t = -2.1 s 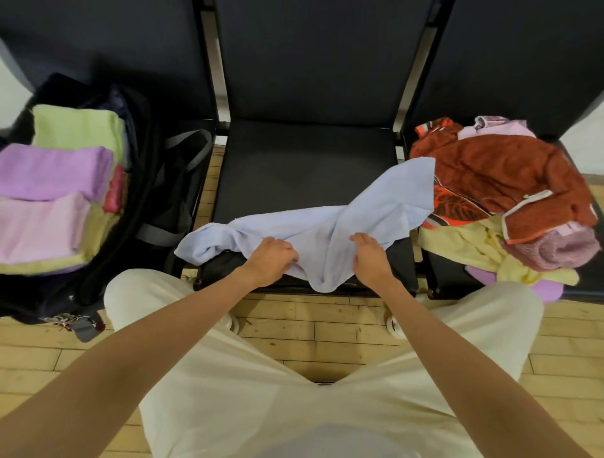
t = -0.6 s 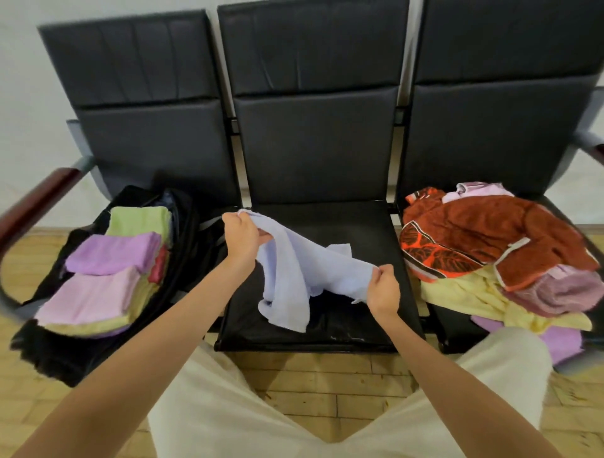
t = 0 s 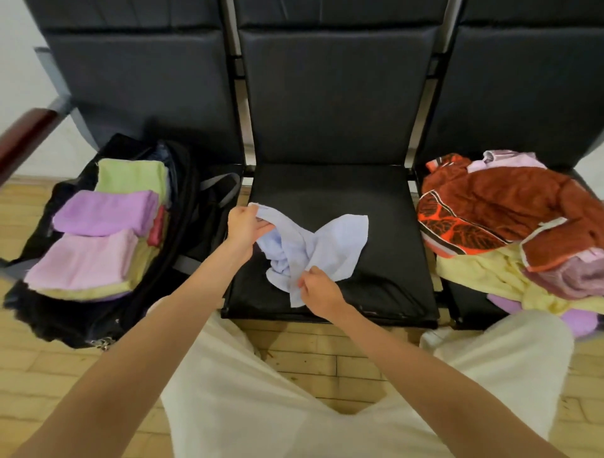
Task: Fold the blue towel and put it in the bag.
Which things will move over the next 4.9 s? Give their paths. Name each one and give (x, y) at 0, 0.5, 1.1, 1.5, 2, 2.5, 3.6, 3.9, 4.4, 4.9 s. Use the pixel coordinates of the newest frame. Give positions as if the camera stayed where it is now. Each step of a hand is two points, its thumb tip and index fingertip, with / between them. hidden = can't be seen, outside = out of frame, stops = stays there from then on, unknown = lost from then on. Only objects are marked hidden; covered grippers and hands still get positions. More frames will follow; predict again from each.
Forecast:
light blue towel: (307, 250) (301, 260) (314, 273) (315, 265) (310, 224) (324, 215) (324, 256) (324, 257) (323, 252) (317, 248)
left hand: (255, 209)/(265, 212) (212, 242)/(217, 242) (240, 301)/(238, 294) (216, 237)/(219, 240) (180, 139)/(194, 132) (224, 120)/(233, 123) (244, 292)/(243, 296) (264, 294)/(261, 293) (378, 296)/(374, 284) (360, 287)/(358, 289)
right hand: (305, 282)/(305, 285) (314, 299)/(319, 298) (374, 288)/(377, 294) (394, 251)/(391, 243) (441, 180)/(436, 174) (437, 156)/(429, 159) (387, 290)/(384, 284) (386, 290)/(382, 286) (391, 288)/(393, 275) (393, 214)/(405, 209)

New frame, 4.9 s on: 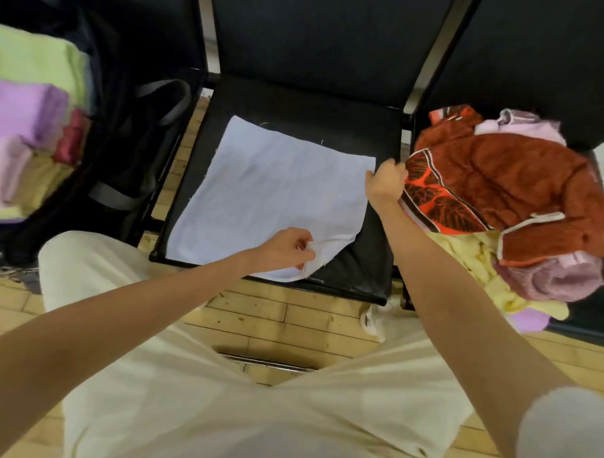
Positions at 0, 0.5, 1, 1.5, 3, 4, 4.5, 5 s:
light blue towel: (272, 198) (293, 209) (284, 212) (274, 211) (276, 198) (288, 223) (287, 223) (289, 231)
left hand: (310, 253)/(307, 255) (328, 280)/(324, 271) (271, 275)/(255, 265) (196, 250)/(193, 257) (231, 263)/(230, 251) (248, 229)/(237, 213) (242, 267)/(254, 241) (249, 237)/(232, 243)
right hand: (372, 170)/(387, 167) (391, 182)/(398, 178) (332, 147)/(335, 150) (264, 137)/(269, 142) (281, 270)/(287, 273) (316, 237)/(327, 232) (309, 281)/(307, 244) (319, 241)/(324, 252)

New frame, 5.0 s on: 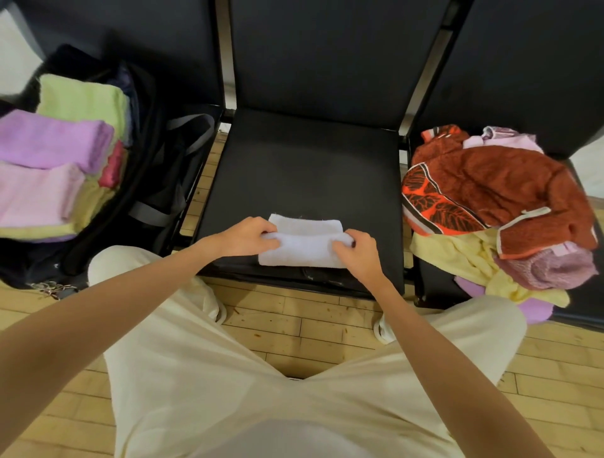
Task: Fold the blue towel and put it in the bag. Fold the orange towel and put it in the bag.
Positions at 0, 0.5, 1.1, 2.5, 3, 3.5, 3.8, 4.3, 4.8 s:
light blue towel: (305, 242) (304, 237) (303, 250) (98, 102) (75, 96) stops
left hand: (275, 242)/(260, 248) (287, 226)/(271, 214) (280, 254)/(267, 248) (33, 92)/(17, 84) (85, 116)/(65, 84) (290, 177)/(293, 151) (394, 214)/(404, 195) (463, 230)/(455, 211) (459, 153)/(467, 157)
right hand: (337, 244)/(343, 252) (330, 231)/(335, 230) (322, 255)/(337, 256) (113, 109)/(96, 97) (155, 125)/(163, 110) (376, 206)/(386, 190) (476, 242)/(486, 219) (498, 240)/(515, 212) (491, 212)/(516, 176)

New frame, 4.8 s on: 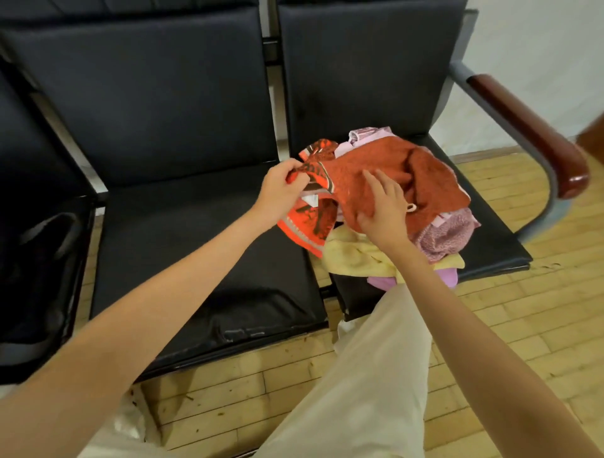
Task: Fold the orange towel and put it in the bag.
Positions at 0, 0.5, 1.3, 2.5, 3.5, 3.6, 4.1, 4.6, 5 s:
orange towel with leaf pattern: (377, 187) (300, 253) (245, 277) (215, 281) (159, 306) (154, 309) (133, 320) (136, 323) (138, 322)
left hand: (302, 176)/(309, 177) (152, 243)/(160, 251) (200, 340)/(200, 312) (148, 267)/(156, 276) (26, 258)/(55, 260) (19, 275)/(48, 279) (5, 334)/(26, 340) (15, 340)/(32, 345) (20, 345)/(29, 353)
right hand: (361, 213)/(366, 176) (285, 298)/(278, 278) (250, 304)/(248, 304) (246, 283)/(238, 266) (256, 277)/(261, 280) (248, 270)/(253, 278) (193, 257)/(193, 253) (195, 284)/(186, 271) (187, 286)/(183, 285)

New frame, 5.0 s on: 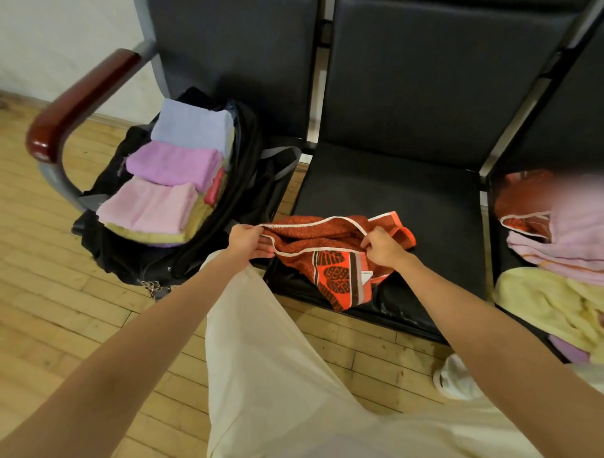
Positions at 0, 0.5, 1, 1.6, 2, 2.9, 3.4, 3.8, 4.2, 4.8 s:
orange towel with leaf pattern: (328, 257) (331, 258) (356, 258) (376, 200) (390, 184) (436, 127) (402, 214) (377, 246) (375, 244) (371, 238)
left hand: (260, 230)/(266, 239) (263, 238)/(259, 236) (270, 222)/(274, 222) (293, 85)/(301, 82) (300, 59)/(311, 57) (351, 18)/(360, 24) (317, 203)/(325, 212) (289, 264)/(292, 265) (387, 308)/(390, 284) (406, 284)/(404, 282)
right hand: (369, 248)/(362, 246) (372, 254)/(372, 256) (420, 254)/(418, 255) (496, 182)/(497, 186) (523, 175)/(525, 181) (599, 108)/(583, 105) (476, 268)/(464, 260) (436, 308)/(430, 305) (434, 303)/(433, 299) (451, 231)/(476, 238)

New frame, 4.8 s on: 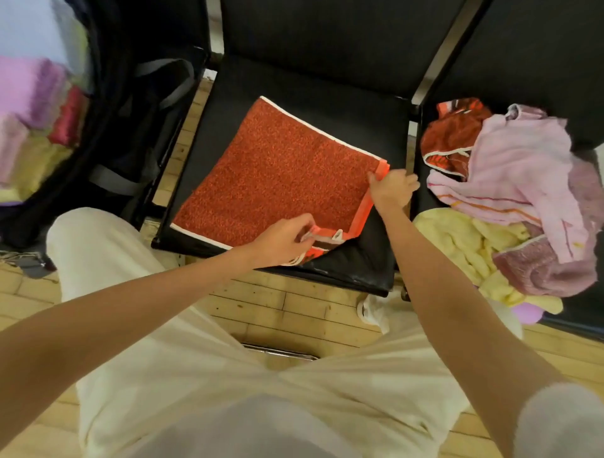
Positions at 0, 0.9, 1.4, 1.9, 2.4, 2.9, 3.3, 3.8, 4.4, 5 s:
orange towel with leaf pattern: (281, 184) (272, 200) (263, 197) (262, 196) (266, 201) (270, 226) (276, 221) (277, 218) (279, 216) (282, 236)
left hand: (312, 237)/(310, 235) (249, 245)/(236, 238) (200, 233)/(191, 231) (211, 251)/(225, 233) (223, 276)/(226, 250) (234, 262)/(235, 259) (248, 213)/(241, 218) (246, 220)/(229, 203) (247, 245)/(250, 235) (243, 203)/(241, 205)
right hand: (371, 172)/(396, 179) (321, 124)/(326, 131) (266, 132)/(268, 139) (267, 261)/(253, 244) (276, 265)/(266, 248) (303, 257)/(306, 251) (308, 224)/(318, 229) (319, 227)/(327, 228) (303, 255)/(296, 235) (323, 223)/(323, 225)

